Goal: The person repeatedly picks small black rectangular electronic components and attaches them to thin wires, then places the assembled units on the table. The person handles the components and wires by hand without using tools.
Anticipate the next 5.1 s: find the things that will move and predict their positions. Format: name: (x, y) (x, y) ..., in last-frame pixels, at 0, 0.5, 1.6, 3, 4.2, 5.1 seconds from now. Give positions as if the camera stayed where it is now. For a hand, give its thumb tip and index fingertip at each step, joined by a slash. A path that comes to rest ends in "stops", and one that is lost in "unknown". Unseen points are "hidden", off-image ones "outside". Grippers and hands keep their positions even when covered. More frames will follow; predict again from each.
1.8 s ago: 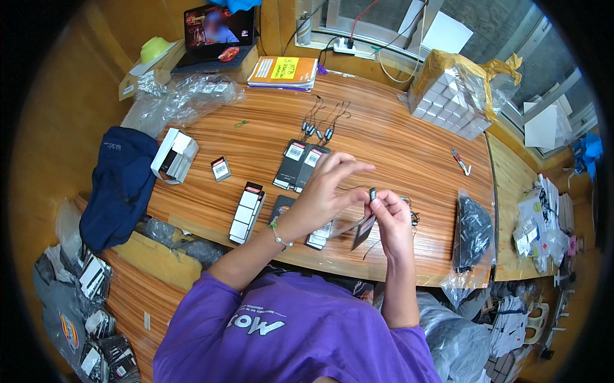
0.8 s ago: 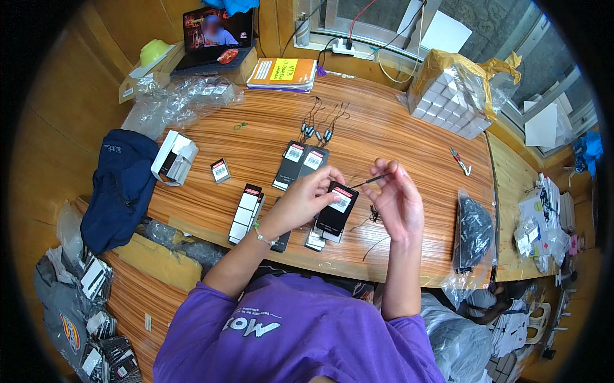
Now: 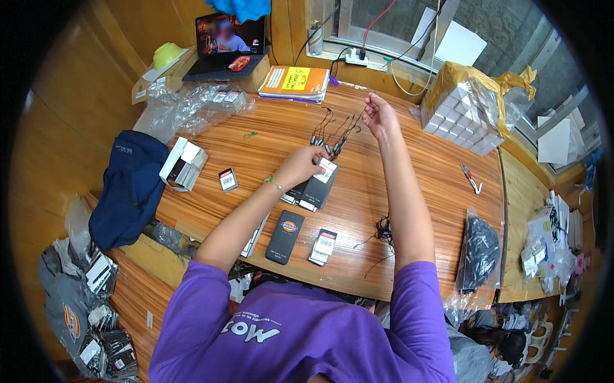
black logo hang tag: (285, 237) (285, 237) (285, 237) (322, 250) (370, 263) (363, 270)
small barcode label: (324, 245) (324, 245) (324, 244) (322, 241) (377, 259) (367, 269)
black cord with plastic seal: hidden hidden hidden hidden (387, 233) (400, 235)
left hand: (323, 171)/(326, 158) (307, 189)/(309, 169) (284, 235)/(287, 209) (317, 238)/(321, 229) (377, 249)/(381, 249) (373, 263)/(376, 261)
right hand: (372, 94)/(368, 93) (358, 106)/(358, 110) (332, 241)/(337, 230) (362, 242)/(366, 234) (393, 228)/(395, 219) (433, 215)/(436, 207)

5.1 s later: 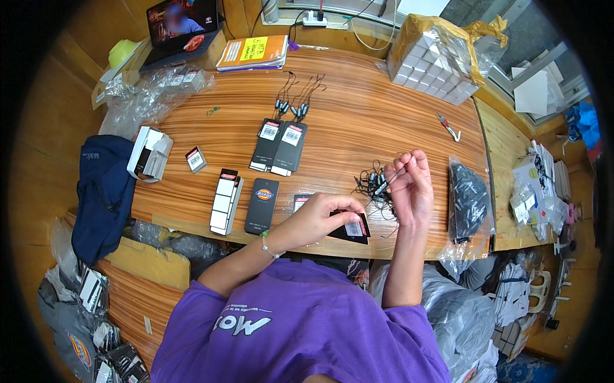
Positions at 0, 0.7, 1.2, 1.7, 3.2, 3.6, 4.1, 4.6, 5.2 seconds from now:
black logo hang tag: (349, 227) (338, 184) (337, 185) (339, 183) (336, 182) (335, 187) (336, 187) (327, 154) (351, 198)
small barcode label: (354, 227) (338, 181) (339, 179) (340, 179) (340, 179) (340, 178) hidden hidden hidden
black cord with plastic seal: (384, 186) (377, 179) (360, 186) (358, 186) (360, 185) hidden hidden hidden (383, 182)
left hand: (359, 219)/(362, 216) (333, 177)/(335, 164) (334, 174)/(336, 162) (337, 179)/(340, 168) (337, 176)/(340, 166) (338, 179)/(342, 167) (341, 185)/(347, 173) (342, 197)/(354, 192) (298, 180)/(301, 150)
right hand: (415, 160)/(418, 152) (384, 174)/(383, 167) (351, 185)/(359, 171) (349, 184)/(358, 170) (353, 182)/(358, 178) (351, 178)/(357, 173) (353, 177)/(360, 171) (360, 177)/(358, 173) (409, 165)/(409, 159)

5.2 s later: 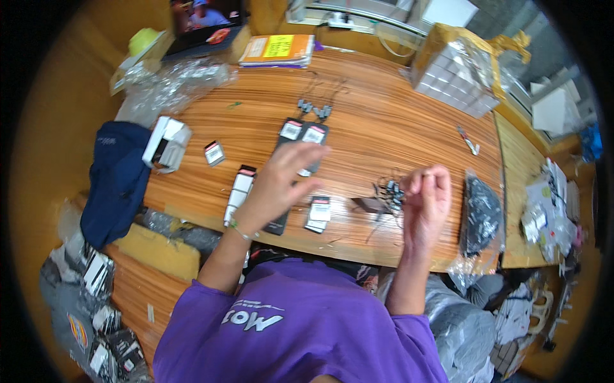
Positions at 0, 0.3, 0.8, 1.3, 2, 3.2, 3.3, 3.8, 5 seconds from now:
black logo hang tag: (370, 205) (376, 205) (385, 205) (363, 202) (362, 203) (373, 199) (373, 200) (371, 215) (360, 190)
long white paneled tag: (240, 193) (240, 193) (244, 192) (356, 181) (364, 180) hidden hidden hidden hidden
black cord with plastic seal: (403, 191) (402, 188) (401, 183) hidden hidden hidden hidden hidden (364, 178)
left hand: (317, 182)/(323, 153) (244, 190)/(246, 160) (252, 183)/(249, 158) (360, 183)/(360, 169) (359, 192)/(363, 178) (373, 196)/(369, 184) (375, 194)/(374, 183) (377, 212)/(384, 191) (359, 182)/(368, 170)
right hand: (430, 177)/(429, 171) (427, 180)/(430, 169) (410, 182)/(413, 172) (374, 180)/(380, 174) (372, 182)/(378, 177) (428, 165)/(421, 163) (429, 165)/(422, 162) (442, 160)/(439, 153) (407, 176)/(400, 170)

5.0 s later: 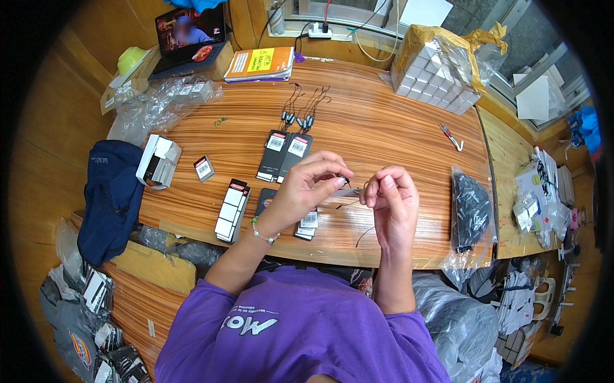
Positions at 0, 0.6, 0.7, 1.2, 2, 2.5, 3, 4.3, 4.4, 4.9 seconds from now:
black logo hang tag: (342, 194) (338, 204) (336, 204) (336, 208) (347, 221) (339, 204) (275, 149) (272, 155) stops
black logo hang tag: (266, 202) (266, 202) (266, 202) (266, 202) (266, 202) (266, 202) (266, 202) (266, 202) (266, 202) (250, 214)
long white paneled tag: hidden hidden hidden hidden (330, 243) (327, 230) (267, 176) hidden hidden hidden
small barcode label: hidden (339, 202) (338, 202) (338, 206) (353, 213) (345, 196) (279, 136) (276, 144) stops
black cord with plastic seal: (345, 183) (348, 191) (349, 192) (344, 196) (371, 164) (373, 162) (297, 99) (286, 118) stops
left hand: (342, 187)/(350, 175) (341, 186)/(344, 179) (342, 187)/(345, 181) (341, 190)/(343, 190) (354, 186)/(342, 158) (342, 192)/(347, 172) (278, 133)/(280, 121) (268, 220)/(268, 186) (267, 218)/(267, 190) (266, 211)/(261, 194)
right hand: (386, 177)/(379, 172) (355, 196)/(364, 181) (353, 197)/(362, 183) (348, 199)/(358, 191) (374, 173)/(361, 184) (387, 154)/(372, 155) (337, 44)/(331, 46) (313, 164)/(314, 158) (315, 206)/(318, 194) (314, 221)/(319, 208)

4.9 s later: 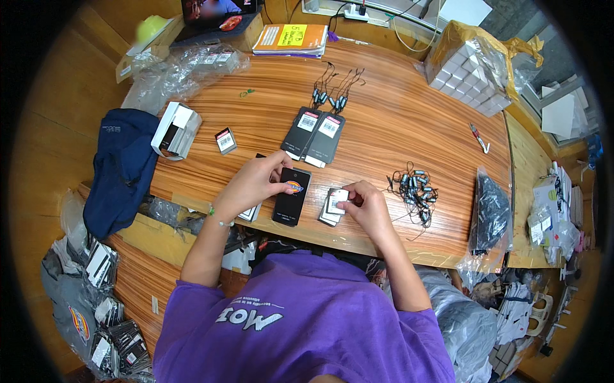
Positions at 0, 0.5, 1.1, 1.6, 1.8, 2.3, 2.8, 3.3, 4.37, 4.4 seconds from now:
black logo hang tag: (292, 195) (339, 210) (362, 210) (396, 189) (395, 192) (396, 217) (387, 221) (381, 204) (377, 174) (378, 173)
small barcode label: (337, 202) (339, 201) (361, 206) (395, 191) (401, 190) (398, 217) (388, 221) (385, 201) (374, 171) (375, 170)
black cord with plastic seal: hidden hidden (403, 174) (411, 186) (420, 186) (410, 194) (400, 202) (400, 192) (390, 186) (390, 185)
left hand: (293, 191)/(289, 172) (327, 202)/(325, 194) (351, 202)/(352, 192) (395, 186)/(397, 181) (404, 185)/(405, 179) (398, 216)/(401, 208) (388, 219)/(388, 212) (380, 197)/(382, 191) (370, 168)/(368, 163) (370, 168)/(368, 163)
right hand: (340, 206)/(346, 192) (342, 201)/(352, 187) (402, 178)/(410, 178) (408, 183)/(410, 178) (419, 183)/(421, 179) (414, 187)/(406, 185) (433, 175)/(427, 163) (449, 165)/(445, 150) (385, 172)/(390, 171) (385, 172)/(390, 170)

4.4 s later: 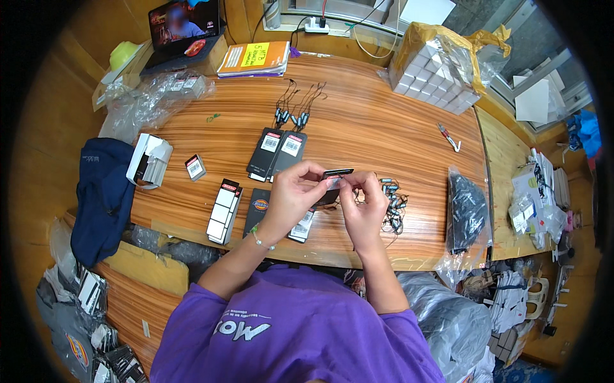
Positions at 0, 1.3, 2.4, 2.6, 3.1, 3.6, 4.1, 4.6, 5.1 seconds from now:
black logo hang tag: (332, 186) (328, 179) (323, 156) (318, 172) (361, 188) (322, 187) (322, 194) (332, 188) (341, 182)
long white paneled tag: (223, 211) (223, 211) (223, 211) (223, 211) (222, 209) (243, 192) (325, 183) (307, 154) (321, 169)
black cord with plastic seal: (351, 194) (340, 176) (348, 174) (349, 162) (375, 177) (337, 187) (338, 175) (343, 168) (347, 162)
left hand: (330, 179)/(327, 175) (328, 180)/(333, 173) (326, 183)/(338, 179) (320, 170)/(325, 157) (234, 189)/(235, 168) (256, 172)/(259, 163) (330, 187)/(327, 176) (329, 181)/(332, 173) (319, 171)/(325, 166)
right hand: (345, 182)/(349, 180) (342, 179)/(353, 170) (355, 160)/(357, 163) (392, 145)/(389, 144) (400, 158)/(404, 141) (343, 175)/(348, 159) (341, 179)/(350, 165) (346, 172)/(343, 161) (390, 143)/(386, 143)

